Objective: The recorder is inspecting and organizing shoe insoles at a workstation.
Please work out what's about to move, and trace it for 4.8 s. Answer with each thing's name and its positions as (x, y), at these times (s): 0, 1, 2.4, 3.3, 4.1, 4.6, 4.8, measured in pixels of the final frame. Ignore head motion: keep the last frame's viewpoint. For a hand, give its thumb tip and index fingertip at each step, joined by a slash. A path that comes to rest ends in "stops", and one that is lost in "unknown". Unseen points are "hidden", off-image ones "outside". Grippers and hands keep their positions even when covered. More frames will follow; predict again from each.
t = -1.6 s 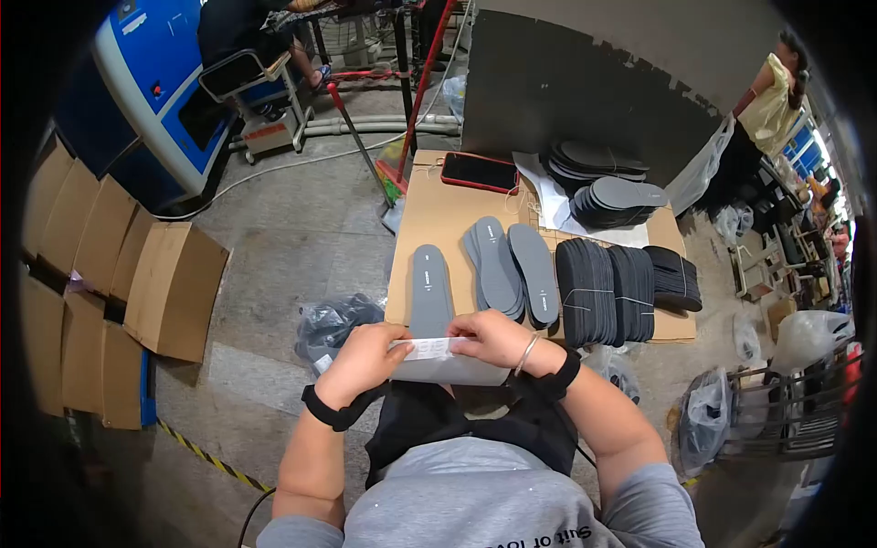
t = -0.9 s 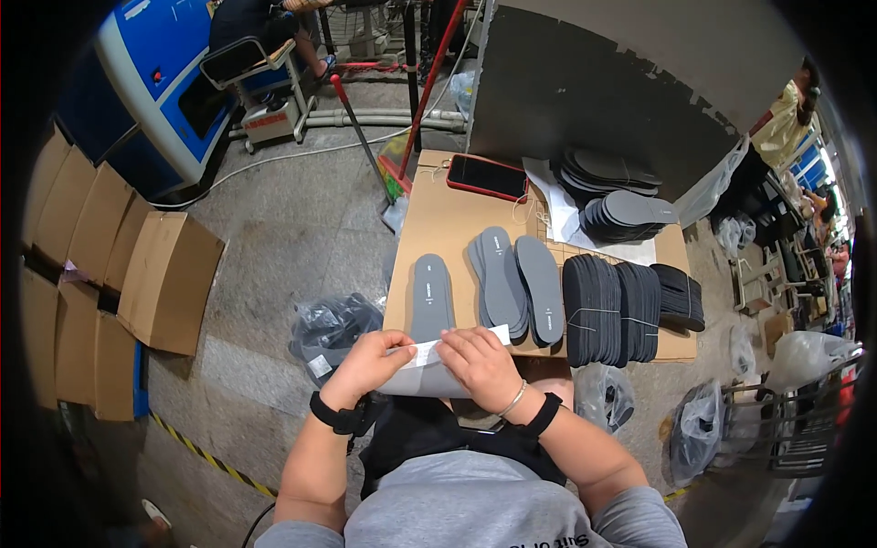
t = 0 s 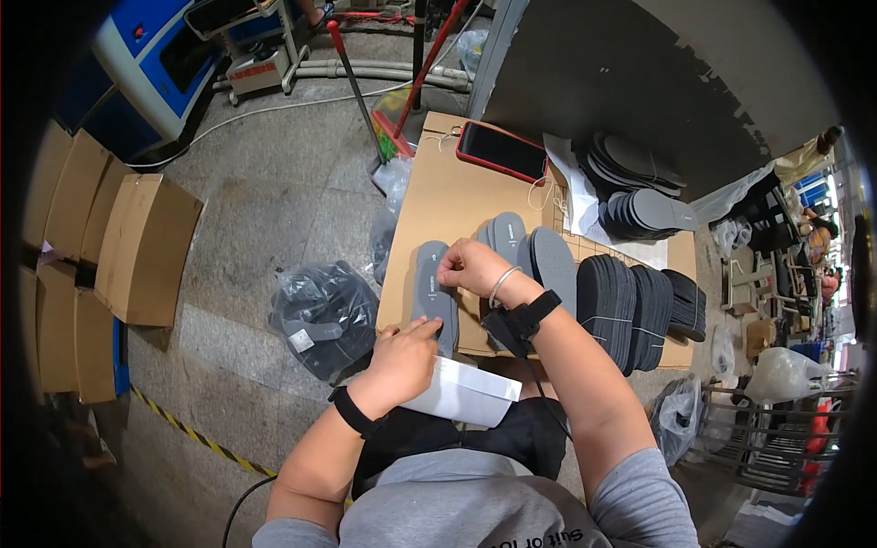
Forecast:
white sticker sheet: (463, 392) (468, 410) (439, 374) (457, 388) (459, 388) (460, 406) (458, 408)
gray insole with white logo: (434, 299) (431, 304) (511, 261) stops
left hand: (429, 359)/(428, 359) (428, 387)/(426, 382) (411, 350)/(411, 353) (431, 350)/(432, 347) (429, 349)/(431, 347) (429, 384)/(429, 380) (426, 389)/(425, 382)
right hand: (442, 280)/(444, 277) (414, 311)/(432, 285) (451, 362)/(448, 352) (442, 260)/(442, 260) (431, 266)/(443, 257) (407, 304)/(431, 273) (416, 307)/(434, 276)

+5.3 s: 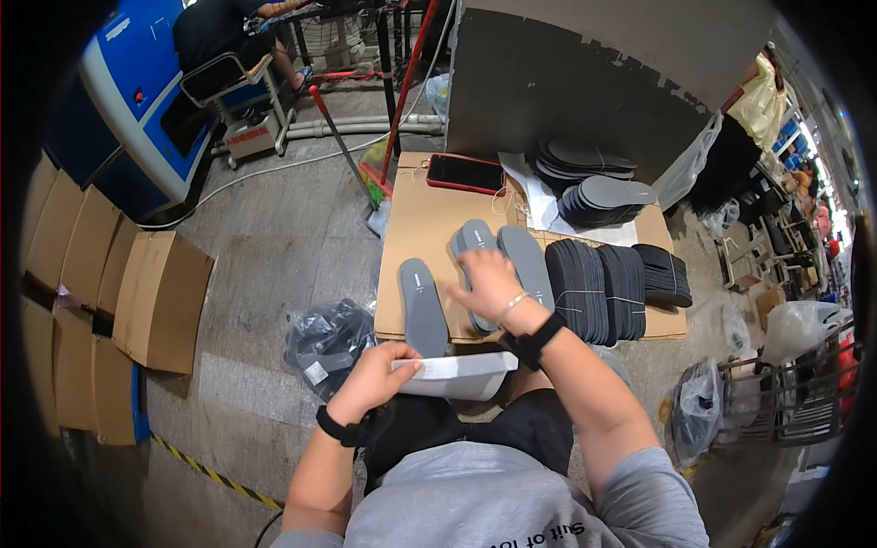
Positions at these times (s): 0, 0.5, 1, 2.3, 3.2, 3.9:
white sticker sheet: (455, 375) (439, 366) (437, 355) (455, 361) (457, 391) (440, 367)
gray insole with white logo: (423, 308) (423, 308) (423, 308) (423, 308) (411, 307) (489, 264)
left hand: (420, 366)/(415, 363) (412, 346)/(410, 344) (413, 332)/(410, 334) (425, 333)/(421, 334) (437, 375)/(431, 370) (408, 344)/(405, 342)
right hand: (460, 278)/(472, 258) (438, 347)/(436, 339) (438, 333)/(439, 326) (425, 286)/(432, 280) (401, 318)/(413, 290) (436, 344)/(435, 328)

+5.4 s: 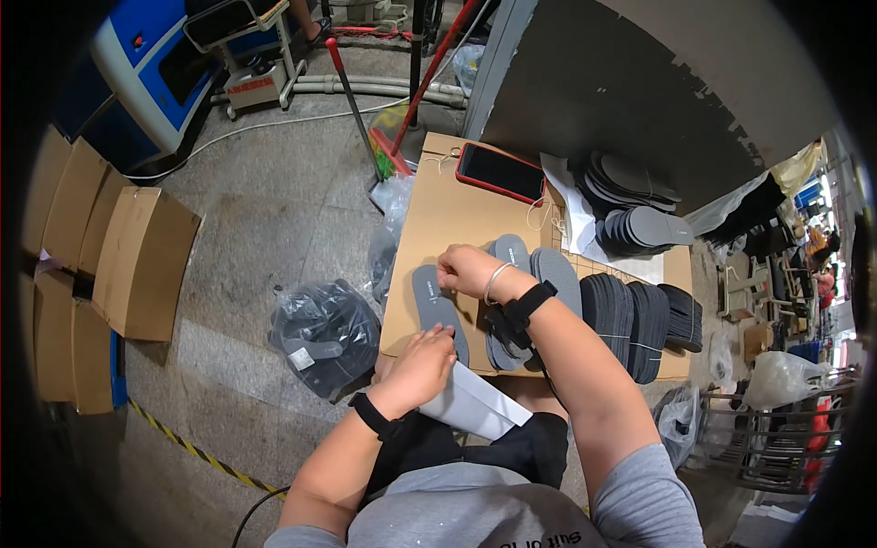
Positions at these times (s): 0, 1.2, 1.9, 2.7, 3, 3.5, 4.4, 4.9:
white sticker sheet: (469, 403) (470, 417) (453, 400) (462, 381) (477, 387) (472, 386) (472, 386) (453, 401)
gray insole with white logo: (440, 314) (436, 322) (510, 279) stops
left hand: (450, 358)/(447, 354) (448, 395)/(441, 392) (423, 363)/(429, 366) (423, 347)/(430, 350) (443, 345)/(444, 349) (438, 344)/(440, 350) (439, 344)/(441, 351) (416, 370)/(422, 375)
right hand: (443, 281)/(445, 279) (417, 327)/(437, 298) (437, 383)/(442, 370) (454, 341)/(455, 334) (453, 285)/(457, 285) (446, 284)/(448, 283) (440, 285)/(446, 274) (415, 325)/(437, 289)

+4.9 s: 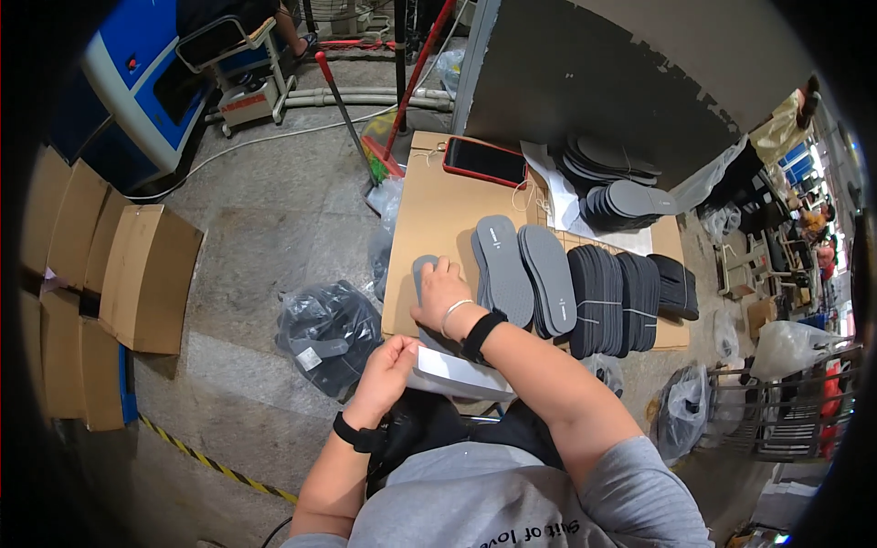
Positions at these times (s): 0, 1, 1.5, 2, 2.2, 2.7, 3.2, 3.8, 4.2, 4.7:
white sticker sheet: (455, 375) (503, 292) (477, 341) (476, 390) (480, 386) (498, 373) (549, 365) (561, 393) (570, 364) (565, 395)
gray insole with white logo: (429, 301) (492, 290) (540, 281) stops
left hand: (417, 347)/(423, 352) (489, 385)/(487, 310) (425, 343)/(435, 300) (436, 365)/(455, 325) (438, 372)/(458, 332) (426, 330)/(425, 290) (476, 356)/(457, 286) (476, 378)/(473, 336) (467, 369)/(473, 357) (472, 382)/(478, 348)
right hand: (415, 309)/(433, 274) (526, 306)/(500, 305) (599, 293)/(613, 267) (563, 315)/(576, 288) (547, 324)/(554, 298) (576, 320)/(600, 298) (616, 343)/(631, 315) (630, 373)/(639, 343) (630, 375)/(641, 350) (629, 390)/(643, 349)

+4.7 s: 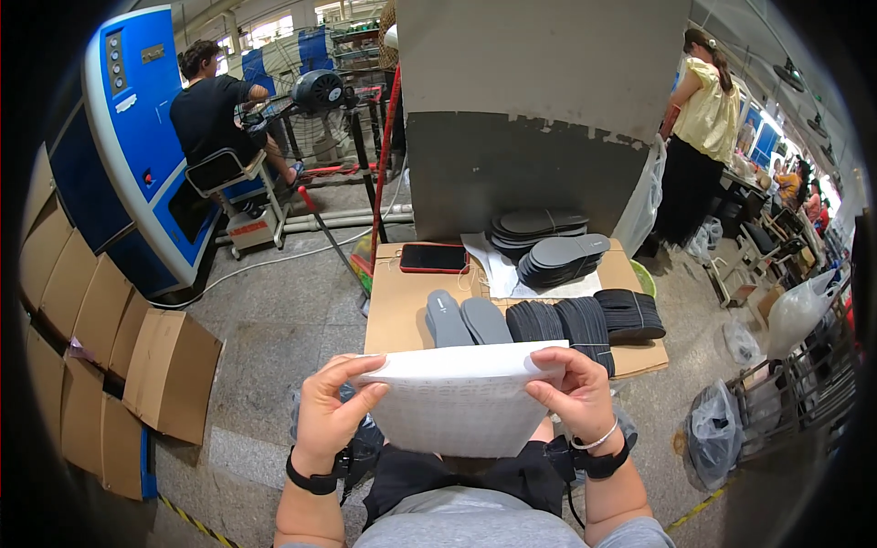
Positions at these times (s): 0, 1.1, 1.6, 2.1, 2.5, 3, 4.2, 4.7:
white sticker sheet: (459, 397) (470, 382) (455, 425) (442, 419) (438, 426) (427, 412) (454, 263) (454, 263)
stack of gray insoles: (448, 323) (448, 323) (448, 323) (448, 323) (448, 323) (448, 323) (457, 346) (422, 359)
left hand: (385, 390)/(381, 363) (401, 386)/(399, 375) (436, 415)/(439, 409) (381, 392)/(385, 394) (373, 393)/(378, 394) (394, 399)/(395, 397) (465, 341)/(455, 339) (411, 369)/(425, 342)
right hand: (530, 391)/(532, 355) (532, 372)/(534, 363) (469, 418)/(472, 409) (509, 406)/(507, 400) (508, 398)/(506, 396) (469, 408)/(467, 389) (500, 350)/(502, 326) (491, 355)/(501, 335)

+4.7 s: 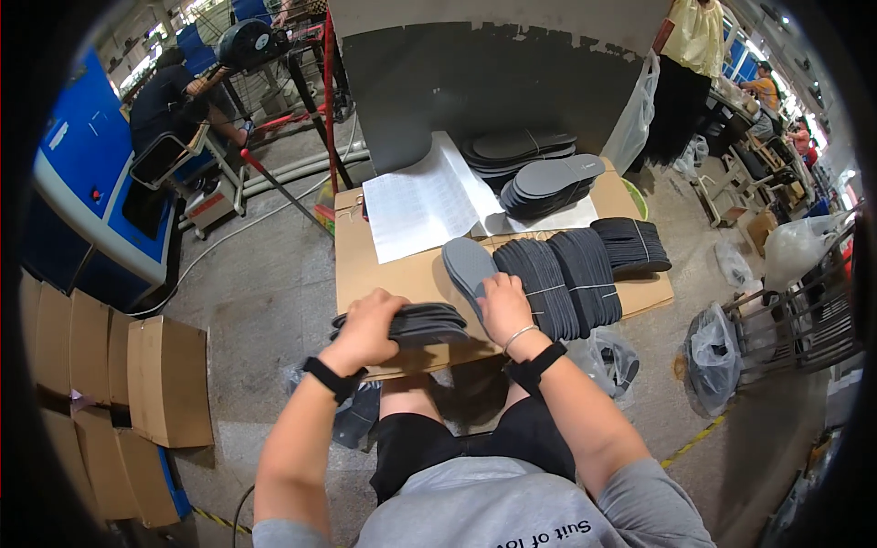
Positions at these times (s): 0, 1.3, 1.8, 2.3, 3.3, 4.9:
stack of gray insoles: (401, 326) (371, 340) (382, 310) (399, 326) (399, 297) (398, 287)
stack of gray insoles: (477, 282) (459, 308) (451, 311) (431, 326) (405, 319) (409, 309)
left hand: (391, 341)/(401, 305) (386, 351)/(379, 315) (402, 307)/(375, 297) (412, 305)/(376, 303) (398, 351)/(386, 277) (409, 344)/(379, 277)
right hand: (479, 306)/(487, 281) (457, 334)/(472, 305) (454, 337)/(476, 304) (424, 351)/(452, 319) (442, 352)/(438, 336) (549, 221)/(547, 217)

